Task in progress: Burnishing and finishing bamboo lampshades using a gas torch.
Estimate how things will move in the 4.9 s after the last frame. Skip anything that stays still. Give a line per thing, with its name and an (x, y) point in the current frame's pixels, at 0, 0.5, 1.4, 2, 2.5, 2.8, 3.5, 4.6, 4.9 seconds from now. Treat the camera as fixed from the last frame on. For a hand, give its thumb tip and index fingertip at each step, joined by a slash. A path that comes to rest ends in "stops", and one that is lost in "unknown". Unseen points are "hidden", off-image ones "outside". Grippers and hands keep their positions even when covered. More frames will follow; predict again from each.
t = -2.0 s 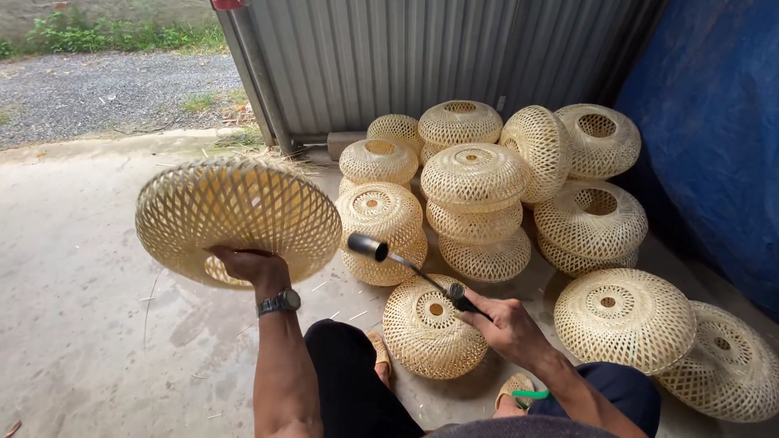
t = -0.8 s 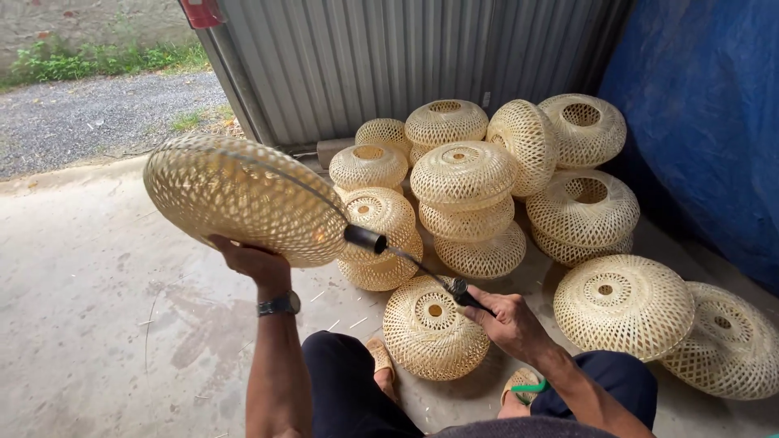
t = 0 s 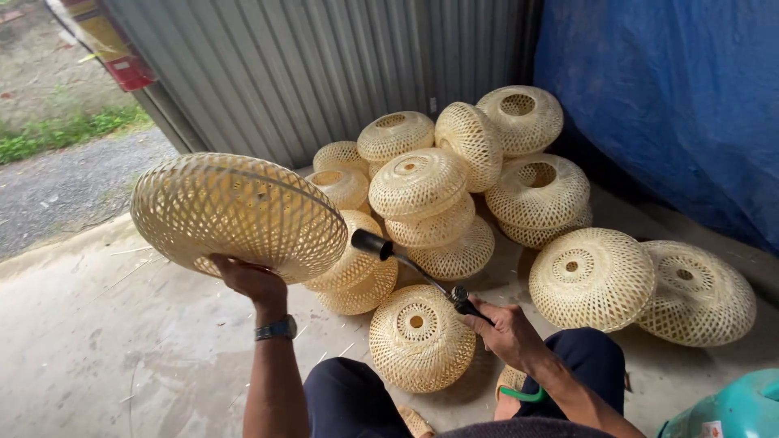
woven bamboo lampshade: (239, 217) (272, 216) (246, 212) (213, 215) (240, 234) (233, 247) (224, 221) (242, 237) (247, 239)
gas torch with green hose: (422, 274) (428, 279) (421, 276) (409, 290) (403, 293) (400, 293) (410, 278) (413, 272) (409, 283)
left hand: (205, 257)/(209, 236) (223, 250)/(230, 227) (206, 263)/(219, 234) (190, 265)/(206, 238) (192, 282)/(202, 248) (191, 283)/(206, 251) (184, 277)/(199, 245) (202, 276)/(214, 252) (210, 278)/(221, 256)

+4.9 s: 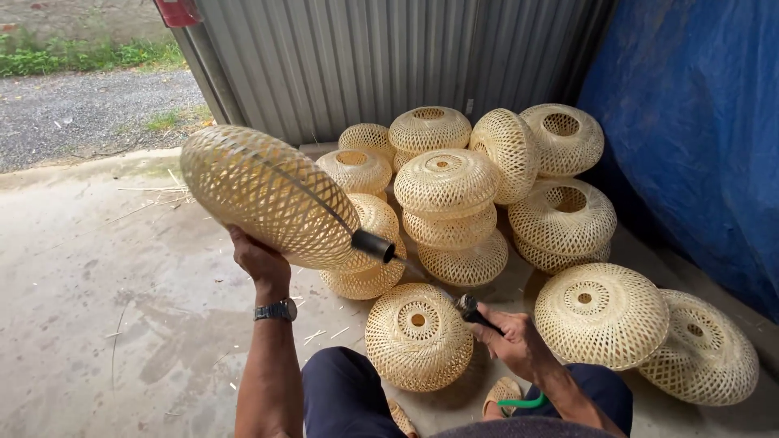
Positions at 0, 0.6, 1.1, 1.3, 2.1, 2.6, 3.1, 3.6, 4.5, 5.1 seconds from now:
woven bamboo lampshade: (270, 197) (264, 209) (273, 215) (278, 219) (290, 209) (311, 237) (292, 217) (268, 217) (318, 251) (289, 270)
gas torch with green hose: (428, 277) (416, 284) (421, 253) (428, 228) (458, 201) (471, 194) (443, 226) (430, 208) (470, 192) (476, 189)
left hand: (227, 230)/(240, 209) (237, 230)/(254, 227) (257, 226)/(265, 239) (286, 234)/(286, 239) (309, 263)/(299, 245) (297, 223)/(290, 225) (294, 227)/(284, 226) (325, 251)/(307, 240) (272, 271)/(271, 236) (253, 276)/(260, 245)
right hand: (471, 330)/(466, 311) (464, 323)/(463, 304) (470, 291)/(467, 269) (473, 273)/(469, 251) (516, 242)/(507, 224) (510, 248)/(506, 230) (494, 266)/(489, 240) (483, 250)/(478, 227) (542, 221)/(527, 218) (540, 219)/(527, 219)

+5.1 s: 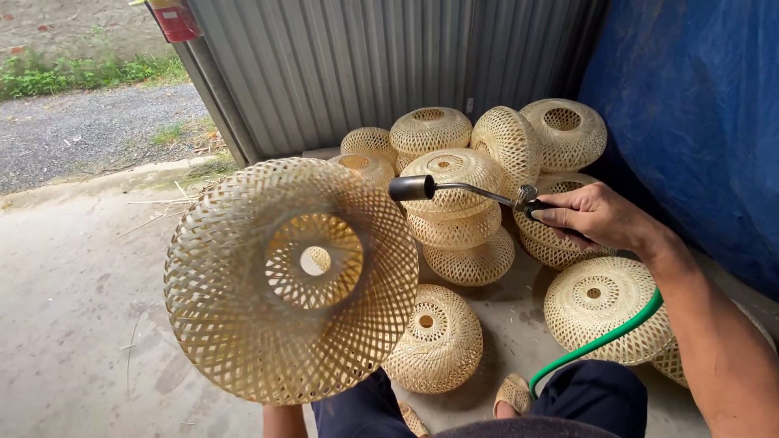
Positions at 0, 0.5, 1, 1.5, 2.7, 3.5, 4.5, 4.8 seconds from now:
woven bamboo lampshade: (291, 280) (271, 260) (290, 269) (304, 283) (308, 310) (284, 278) stops
gas torch with green hose: (475, 190) (471, 234) (433, 205) (425, 190) (445, 192) (447, 264) (427, 272) (422, 274)
left hand: (255, 288)/(261, 256) (255, 305)/(268, 276) (258, 330)/(274, 304) (258, 338)/(276, 315) (250, 361)/(274, 333) (240, 329)/(256, 301) (238, 315)/(253, 293) (235, 312)/(247, 288)
right hand: (542, 219)/(528, 218) (534, 255)/(524, 250) (490, 227)/(480, 217) (480, 215)/(471, 207) (504, 208)/(495, 205) (510, 286)/(498, 274) (493, 293)/(480, 277) (484, 304)/(471, 286)

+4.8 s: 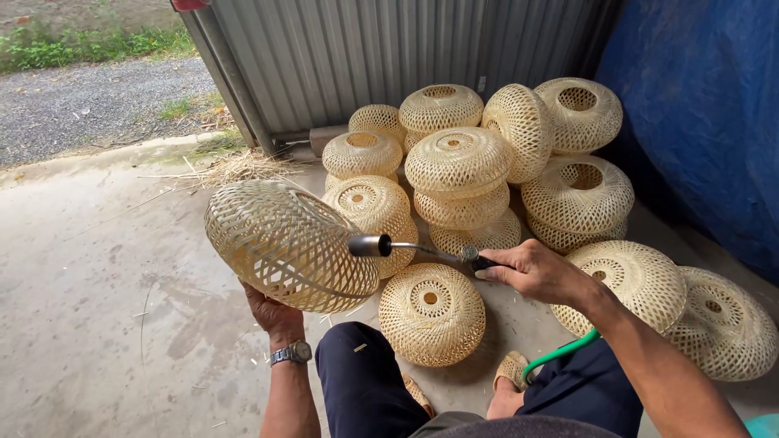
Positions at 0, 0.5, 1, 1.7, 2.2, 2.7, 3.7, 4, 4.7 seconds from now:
woven bamboo lampshade: (292, 246) (272, 225) (287, 231) (293, 226) (301, 215) (319, 248) (322, 266) (325, 267) (313, 263)
gas torch with green hose: (426, 248) (408, 244) (423, 236) (429, 248) (437, 233) (439, 198) (441, 161) (446, 155) (473, 176)
left hand: (242, 280)/(254, 258) (211, 278)/(229, 243) (212, 251)/(237, 231) (210, 238)/(244, 217) (228, 236)/(266, 218) (261, 238)/(273, 226) (266, 268)/(287, 253) (255, 284)/(278, 267) (243, 281)/(268, 263)
right hand: (487, 278)/(475, 261) (476, 271)/(465, 253) (490, 268)/(477, 252) (498, 278)/(490, 272) (501, 275)/(495, 279) (503, 229)/(488, 226) (505, 181)/(492, 176) (506, 173)/(496, 170) (532, 193)/(520, 192)

